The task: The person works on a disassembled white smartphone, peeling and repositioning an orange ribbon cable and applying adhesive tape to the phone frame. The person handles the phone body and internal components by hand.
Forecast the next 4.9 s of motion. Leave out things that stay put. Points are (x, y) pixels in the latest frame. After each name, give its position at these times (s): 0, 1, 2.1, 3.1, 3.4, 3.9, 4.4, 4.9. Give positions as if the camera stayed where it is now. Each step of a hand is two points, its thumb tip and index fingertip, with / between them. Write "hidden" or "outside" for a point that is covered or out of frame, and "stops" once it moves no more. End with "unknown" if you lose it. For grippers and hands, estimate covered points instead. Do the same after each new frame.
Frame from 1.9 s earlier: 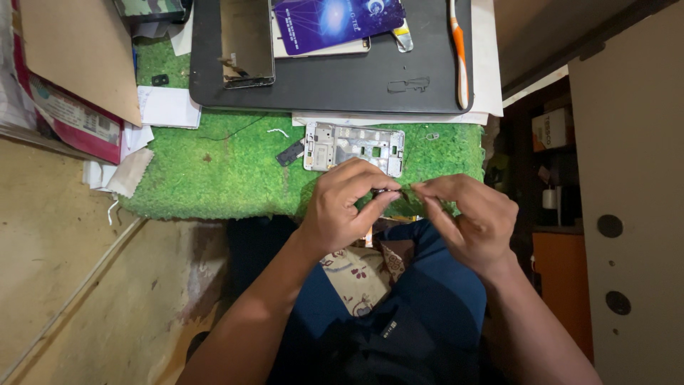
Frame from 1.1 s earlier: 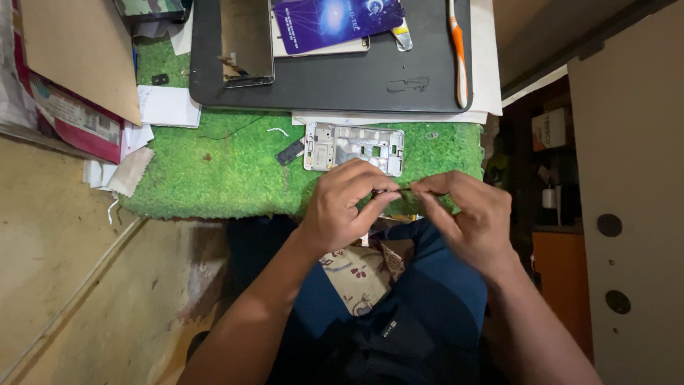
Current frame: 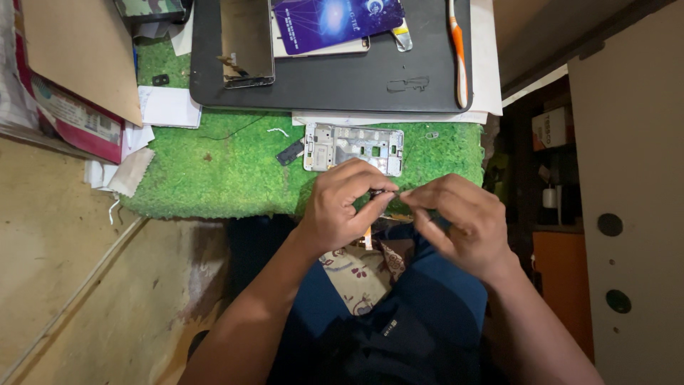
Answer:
orange ribbon cable: (378, 192) (379, 194) (379, 195) (381, 197) (379, 189) (366, 170) (358, 146) (378, 161)
left hand: (390, 196)/(391, 190) (394, 197)/(392, 192) (392, 199)/(392, 193) (398, 202)/(395, 197) (394, 194)/(393, 182) (365, 168)/(364, 155) (357, 156)/(356, 135) (374, 170)/(367, 132)
right hand: (410, 208)/(407, 200) (415, 208)/(419, 208) (405, 209)/(409, 204) (425, 199)/(418, 194) (443, 163)/(449, 155) (423, 170)/(430, 148) (419, 174)/(431, 148) (422, 181)/(429, 153)

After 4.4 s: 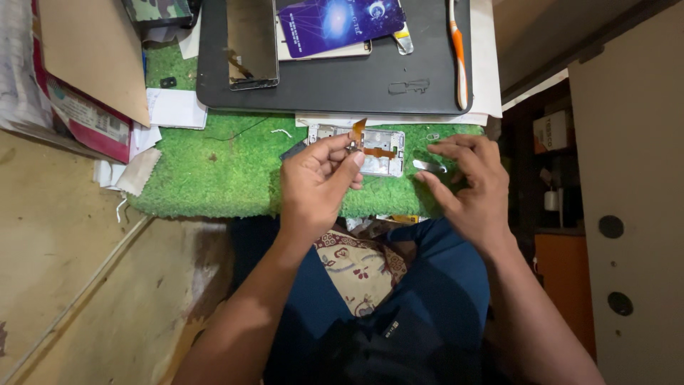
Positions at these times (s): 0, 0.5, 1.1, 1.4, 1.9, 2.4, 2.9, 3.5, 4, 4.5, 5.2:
orange ribbon cable: (360, 148) (379, 162) (396, 191) (395, 188) (399, 180) (452, 165) (427, 189) (398, 183) (410, 205) (388, 179) (391, 183)
small metal blade with blue end: (430, 167) (430, 167) (430, 167) (430, 167) (430, 167) (430, 167) (430, 167) (430, 167) (431, 172) (433, 177) (413, 183)
left hand: (358, 157)/(358, 136) (375, 171)/(369, 133) (397, 183)/(383, 137) (390, 193)/(377, 137) (383, 190)/(389, 147) (382, 188)/(383, 150) (409, 218)/(410, 180) (402, 199)/(403, 187) (410, 228)/(415, 215) (387, 187)/(394, 182) (394, 191)/(398, 188)
right hand: (421, 175)/(432, 149) (423, 181)/(429, 154) (416, 197)/(417, 191) (403, 210)/(401, 200) (410, 206)/(404, 197) (466, 162)/(468, 154) (430, 192)/(424, 175) (440, 165)/(448, 148) (436, 167)/(443, 163) (427, 181)/(430, 170) (414, 187)/(411, 180)

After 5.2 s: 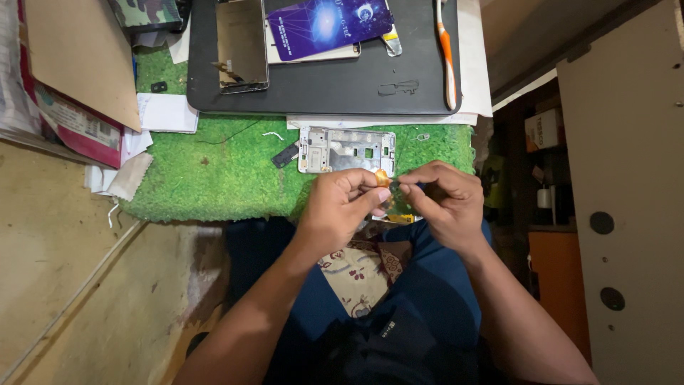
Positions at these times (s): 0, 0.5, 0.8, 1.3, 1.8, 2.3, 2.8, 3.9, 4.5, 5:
orange ribbon cable: (384, 183) (382, 182) (380, 180) (379, 181) (378, 183) (379, 184) (380, 184) (385, 190) (393, 204) (410, 179)
small metal blade with blue end: (404, 183) (403, 184) (395, 190) (395, 189) (389, 193) (392, 189) (391, 191) (409, 161) (425, 163) (425, 163)
left hand: (386, 192)/(391, 188) (383, 190)/(387, 187) (383, 186)/(387, 184) (383, 187)/(386, 186) (382, 186)/(385, 192) (382, 187)/(383, 193) (381, 185)/(383, 192) (387, 189)/(392, 194) (391, 206)/(391, 203) (375, 188)/(377, 171)
right hand: (407, 187)/(404, 180) (408, 188)/(408, 180) (398, 199)/(402, 195) (395, 197)/(402, 198) (387, 197)/(394, 198) (389, 195)/(401, 199) (404, 196)/(400, 190) (419, 166)/(417, 157) (413, 243)/(406, 199) (426, 179)/(427, 168)

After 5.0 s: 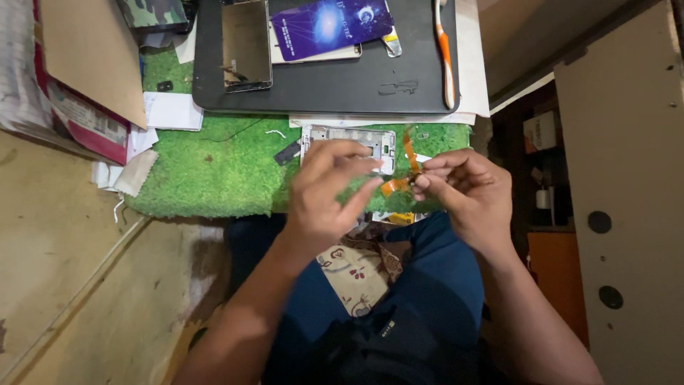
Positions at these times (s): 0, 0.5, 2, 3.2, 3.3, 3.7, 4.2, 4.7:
white phone frame: (348, 141) (351, 151) (363, 138) (369, 135) (373, 137) (373, 137) (376, 137) (379, 136)
orange ribbon cable: (410, 176) (420, 157) (412, 172) (391, 190) (391, 192) (390, 192) (393, 192) (402, 190)
left hand: (376, 185)/(377, 168) (349, 184)/(330, 124) (350, 164)/(363, 143) (367, 187)/(361, 129) (370, 186)/(369, 129) (369, 191)/(368, 127) (388, 191)/(374, 131) (388, 194)/(370, 132)
right hand: (426, 177)/(427, 166) (437, 157)/(436, 147) (435, 175)/(439, 165) (417, 198)/(414, 185) (415, 197)/(414, 185) (414, 200)/(416, 186) (413, 201)/(414, 188) (421, 199)/(420, 188)

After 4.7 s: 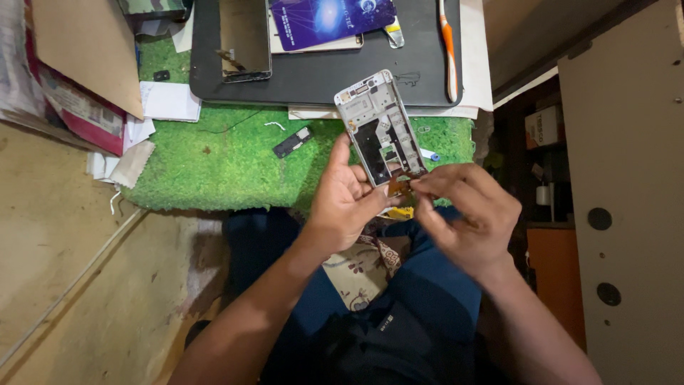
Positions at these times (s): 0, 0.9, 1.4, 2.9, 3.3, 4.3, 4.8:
left hand: (388, 189)/(370, 126) (391, 185)/(385, 144) (393, 186)/(386, 153) (396, 194)/(386, 147) (395, 192)/(391, 156) (398, 191)/(397, 174) (394, 188)/(393, 165)
right hand: (421, 194)/(421, 183) (418, 184)/(422, 180) (418, 180)/(431, 162) (416, 185)/(415, 175) (417, 183)/(414, 174) (417, 187)/(419, 186) (420, 187)/(418, 184)

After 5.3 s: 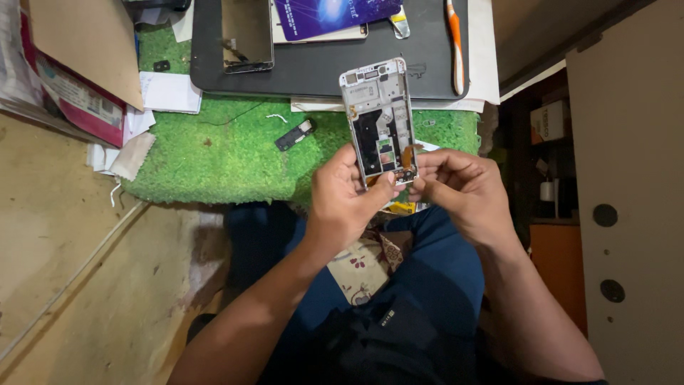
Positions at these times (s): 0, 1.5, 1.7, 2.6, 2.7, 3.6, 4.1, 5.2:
white phone frame: (379, 123) (399, 117) (408, 115) (411, 111) (415, 110) (416, 111) (412, 115) (394, 136)
orange ribbon cable: (403, 174) (413, 175) (414, 171) (411, 168) (411, 168) (413, 171) (411, 174) (403, 195)
left hand: (393, 177)/(392, 155) (388, 179)/(384, 177) (391, 173)/(384, 169) (381, 170)/(387, 154) (373, 169)/(383, 155) (380, 179)/(387, 164) (381, 180)/(380, 171) (379, 183)/(369, 179)
right hand: (421, 183)/(414, 164) (436, 175)/(433, 168) (436, 172)/(436, 170) (429, 170)/(428, 165) (434, 169)/(433, 162) (436, 172)/(435, 164) (434, 179)/(437, 173) (428, 192)/(430, 180)

